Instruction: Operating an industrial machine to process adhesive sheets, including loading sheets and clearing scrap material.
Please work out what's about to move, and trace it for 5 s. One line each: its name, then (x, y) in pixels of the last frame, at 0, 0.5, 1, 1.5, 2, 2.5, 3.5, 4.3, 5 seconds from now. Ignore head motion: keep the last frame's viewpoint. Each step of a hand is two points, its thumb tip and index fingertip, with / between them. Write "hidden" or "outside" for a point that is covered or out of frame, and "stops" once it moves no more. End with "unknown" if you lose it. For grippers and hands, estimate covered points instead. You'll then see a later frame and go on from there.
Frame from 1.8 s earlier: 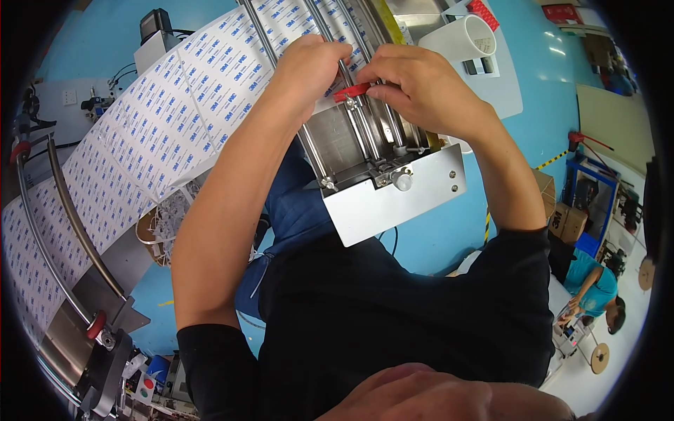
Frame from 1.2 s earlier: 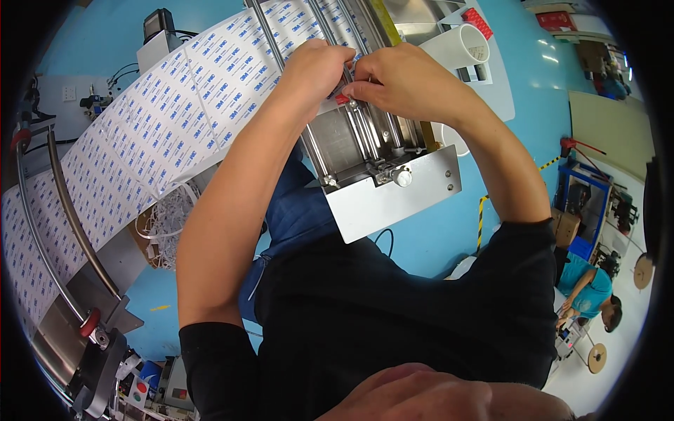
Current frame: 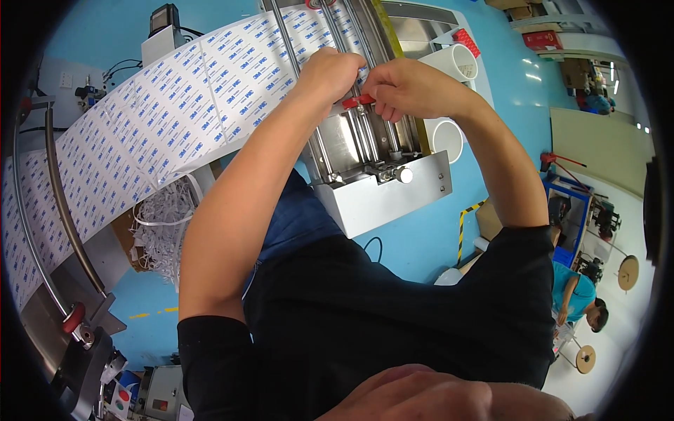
left hand: (358, 61)/(355, 67) (359, 60)/(358, 67) (357, 60)/(361, 73) (358, 57)/(359, 71) (358, 56)/(356, 68) (359, 54)/(355, 62) (356, 51)/(358, 68) (358, 50)/(356, 62) (358, 46)/(358, 60)
right hand: (365, 92)/(377, 102) (354, 90)/(373, 101) (348, 95)/(366, 99) (353, 94)/(372, 103) (362, 98)/(376, 106) (362, 95)/(373, 102) (350, 99)/(376, 96) (372, 92)/(378, 99) (365, 99)/(384, 98)

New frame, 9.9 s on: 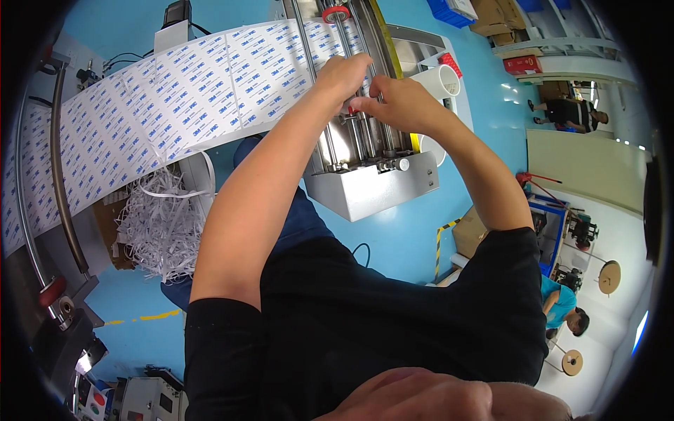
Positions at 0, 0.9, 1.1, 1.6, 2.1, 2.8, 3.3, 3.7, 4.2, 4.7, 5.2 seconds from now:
right hand: (357, 102)/(378, 101) (360, 106)/(378, 116) (345, 110)/(370, 114) (357, 108)/(372, 109) (347, 105)/(372, 105) (358, 95)/(379, 115) (363, 103)/(378, 115) (373, 99)/(374, 108) stops

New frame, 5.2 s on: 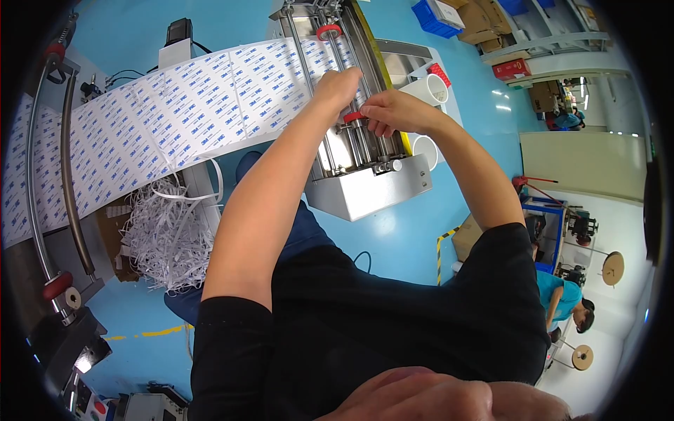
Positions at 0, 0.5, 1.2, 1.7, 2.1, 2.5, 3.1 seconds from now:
right hand: (364, 108)/(367, 121) (360, 107)/(369, 113) (356, 114)/(375, 121) (355, 112)/(376, 126) (347, 120)/(377, 130) (351, 111)/(368, 126) (365, 109)/(367, 119)

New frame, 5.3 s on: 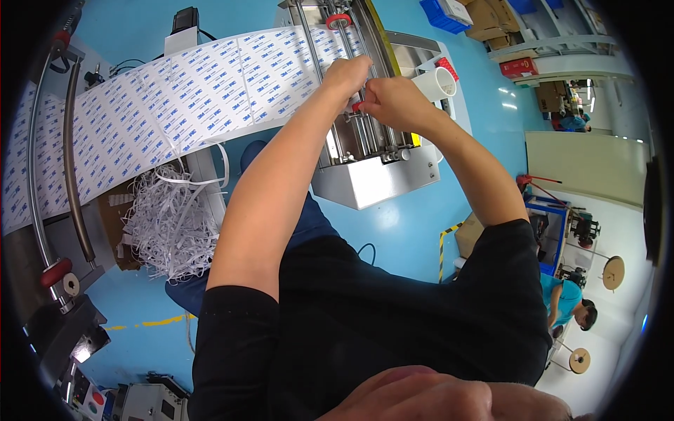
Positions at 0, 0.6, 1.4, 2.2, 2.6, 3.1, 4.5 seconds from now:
left hand: (366, 60)/(362, 73) (365, 60)/(361, 74) (364, 60)/(362, 73) (367, 61)/(363, 74) (373, 65)/(373, 74) (369, 74)/(371, 72) (355, 50)/(358, 67)
right hand: (363, 108)/(377, 102) (368, 99)/(377, 101) (370, 106)/(375, 106) (370, 92)/(370, 97) (393, 59)/(396, 86) (193, 137)/(168, 122) (360, 118)/(351, 108)

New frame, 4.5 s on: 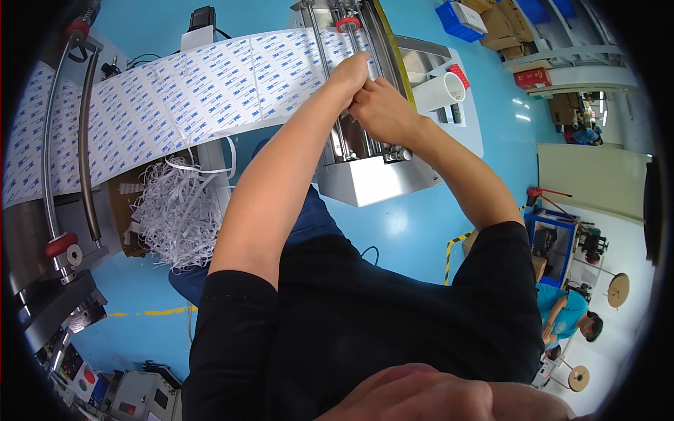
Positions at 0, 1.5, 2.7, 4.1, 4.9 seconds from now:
left hand: (365, 53)/(368, 70) (364, 56)/(372, 74) (223, 165)/(223, 149) (116, 340)/(114, 337) (135, 316)/(139, 313)
right hand: (368, 120)/(360, 109) (377, 107)/(384, 105) (398, 114)/(397, 90) (453, 106)/(452, 112) (385, 119)/(399, 113)

